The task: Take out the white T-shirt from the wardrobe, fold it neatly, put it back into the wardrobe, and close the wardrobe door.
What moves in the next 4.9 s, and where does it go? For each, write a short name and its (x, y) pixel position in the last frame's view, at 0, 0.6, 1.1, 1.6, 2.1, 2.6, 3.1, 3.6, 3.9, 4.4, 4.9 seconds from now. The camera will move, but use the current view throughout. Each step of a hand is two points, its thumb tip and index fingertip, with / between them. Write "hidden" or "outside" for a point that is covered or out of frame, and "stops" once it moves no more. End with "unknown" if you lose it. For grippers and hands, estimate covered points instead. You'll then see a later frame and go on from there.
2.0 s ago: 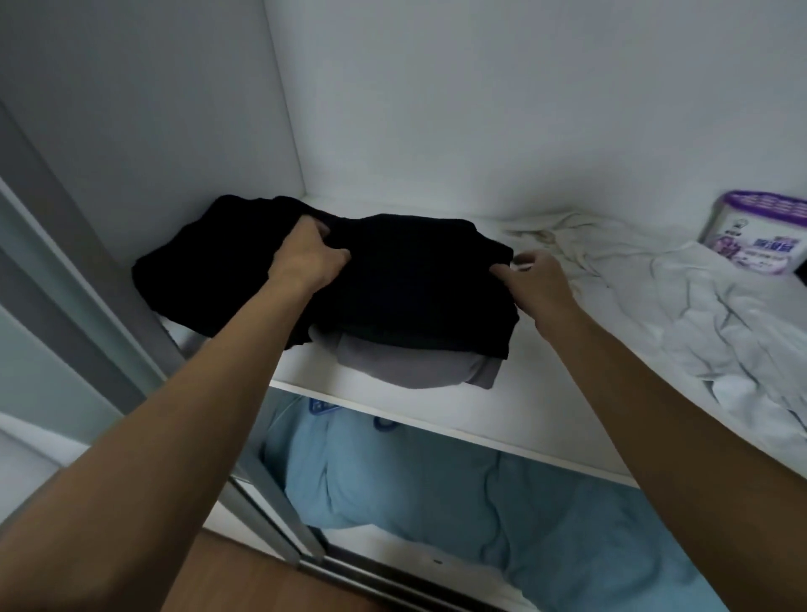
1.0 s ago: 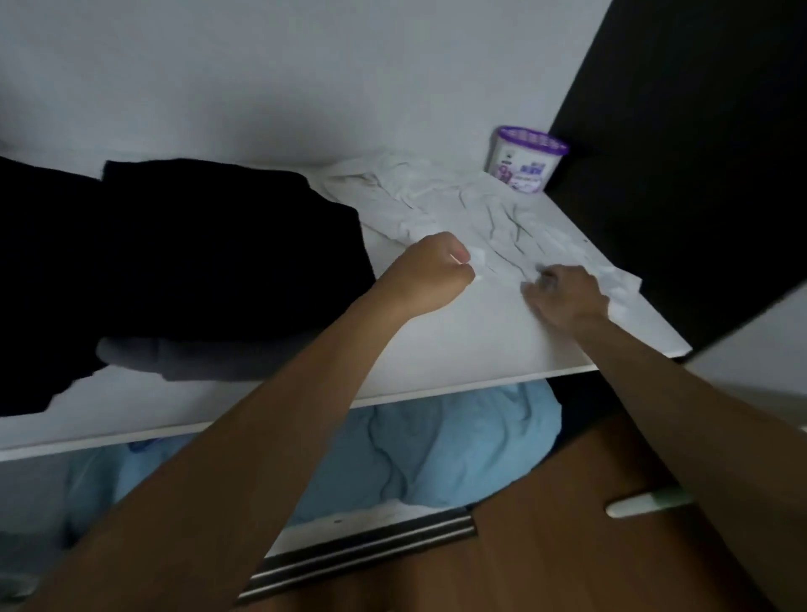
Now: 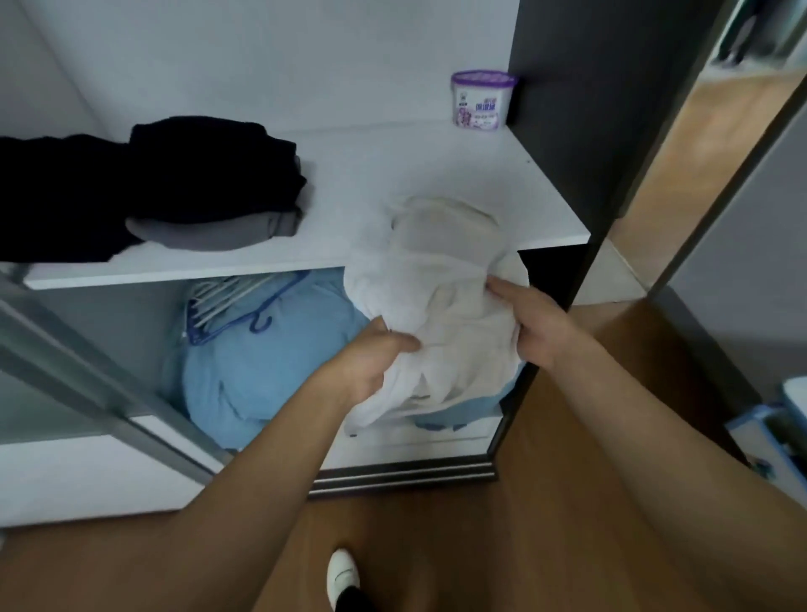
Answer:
white T-shirt: (435, 315) (469, 474) (311, 540) (212, 543) (236, 524) (304, 529) (264, 491) (323, 491) (291, 536) (271, 539) (304, 534)
left hand: (421, 348)/(421, 329) (403, 468)/(401, 391) (278, 528)/(297, 514) (157, 425)/(168, 437) (142, 406)/(120, 421) (191, 398)/(190, 421) (209, 461)/(213, 445) (206, 441)/(228, 435) (153, 451)/(171, 445) (104, 451)/(120, 452) (159, 519)/(168, 507)
right hand: (482, 277)/(467, 279) (440, 383)/(437, 411) (361, 406)/(351, 419) (195, 491)/(211, 517) (145, 393)/(168, 411) (244, 416)/(222, 382) (297, 384)/(288, 388) (344, 391)/(332, 407) (398, 427)/(385, 447) (359, 454)/(376, 491) (386, 430)/(396, 433)

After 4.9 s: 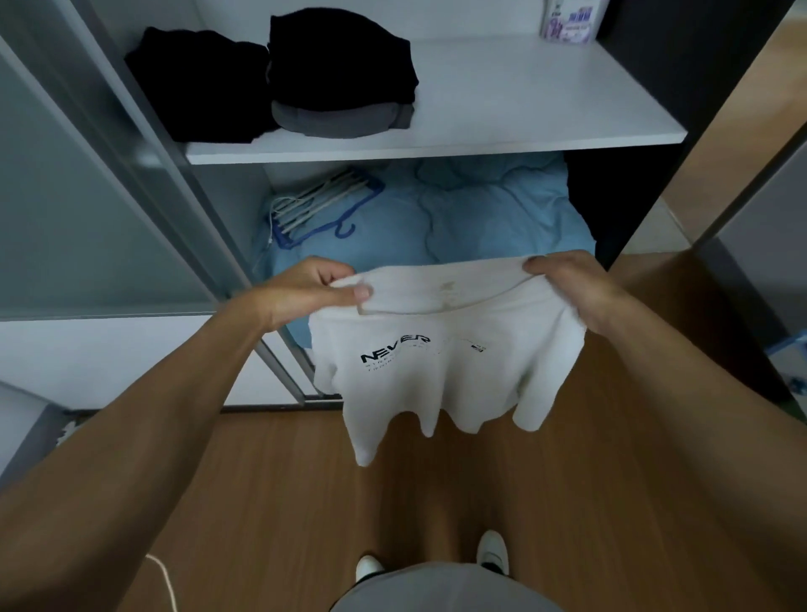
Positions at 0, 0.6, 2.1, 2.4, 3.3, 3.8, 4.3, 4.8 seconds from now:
white T-shirt: (441, 347) (449, 370) (418, 407) (413, 413) (434, 426) (440, 422) (423, 432) (408, 411)
left hand: (374, 292)/(356, 305) (413, 317)/(399, 340) (341, 368)/(355, 373) (336, 367)/(351, 371) (377, 370)/(388, 370) (429, 423)/(429, 411) (388, 357)/(393, 367) (389, 363)/(388, 368)
right hand: (520, 264)/(520, 274) (502, 304)/(500, 322) (437, 343)/(437, 338) (455, 369)/(431, 368) (399, 378)/(400, 384) (419, 352)/(413, 343) (430, 404)/(424, 405) (450, 363)/(441, 362)

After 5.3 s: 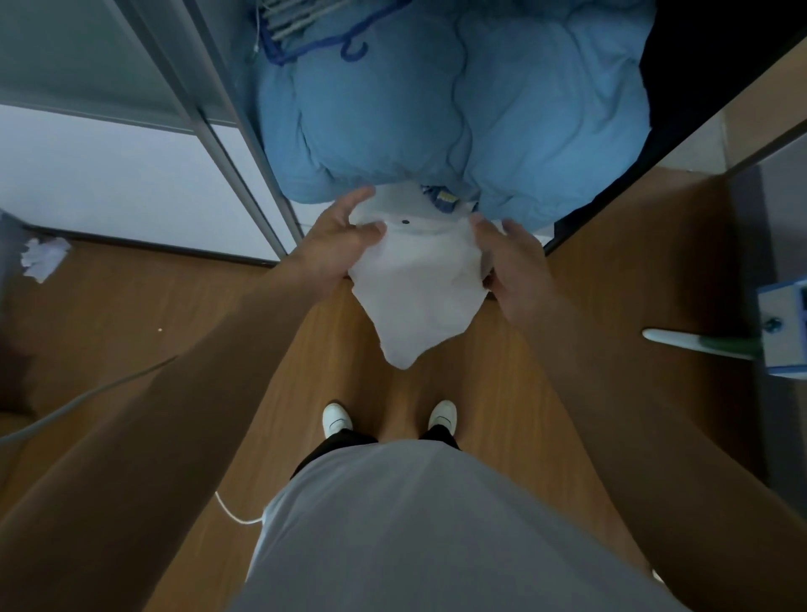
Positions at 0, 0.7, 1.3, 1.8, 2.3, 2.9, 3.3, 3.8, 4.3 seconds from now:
white T-shirt: (419, 288) (419, 281) (389, 295) (351, 287) (302, 157) outside outside outside outside
left hand: (385, 227)/(378, 195) (387, 260)/(395, 228) (355, 198)/(363, 224) (308, 257)/(323, 247) (228, 139)/(243, 125) outside outside outside outside
right hand: (469, 217)/(480, 218) (425, 265)/(436, 258) (432, 268)/(422, 271) (402, 284)/(403, 274) (383, 144)/(379, 143) outside outside outside outside

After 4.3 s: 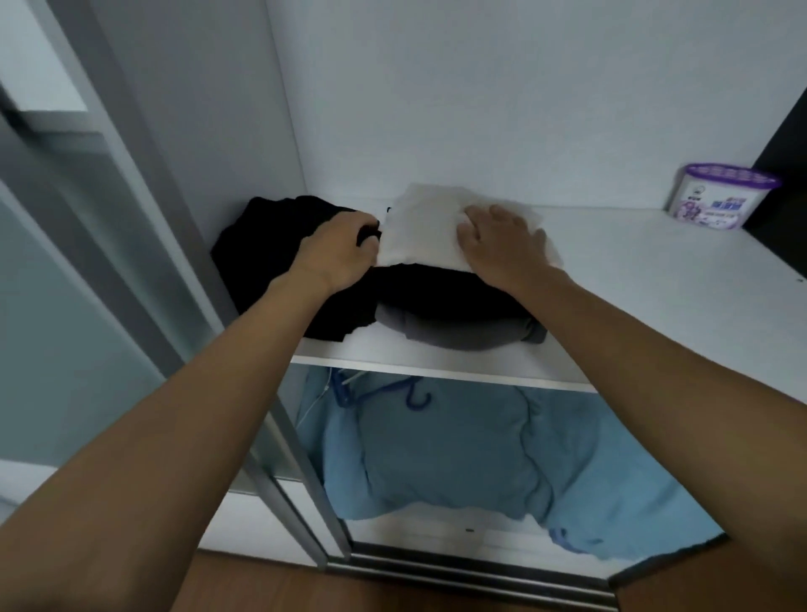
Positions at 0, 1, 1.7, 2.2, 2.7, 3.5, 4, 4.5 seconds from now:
folded black trousers: (441, 293) (471, 244) (466, 221) (467, 218) (474, 215) (474, 215) hidden hidden
white T-shirt: (454, 230) (477, 195) (469, 169) (468, 171) (468, 171) (468, 171) hidden hidden
folded gray garment: (454, 329) (437, 275) (446, 225) (457, 261) (457, 261) (457, 261) hidden hidden
pile of black clothes: (280, 252) (311, 235) (328, 211) (324, 213) (324, 213) hidden hidden hidden
sliding wardrobe door: (139, 271) (139, 271) (139, 271) (139, 271) (170, 299) (255, 324) (387, 351) (573, 362)
left hand: (372, 236)/(374, 221) (348, 270)/(343, 234) (355, 247)/(353, 218) (319, 295)/(336, 275) (196, 328)/(203, 332) (357, 353)/(361, 347) (530, 339)/(557, 317) (718, 335)/outside
right hand: (466, 223)/(469, 210) (445, 269)/(443, 200) (438, 231)/(435, 176) (445, 221)/(442, 189) (176, 220)/(140, 221) (376, 256)/(332, 237) (685, 273)/(632, 244) outside

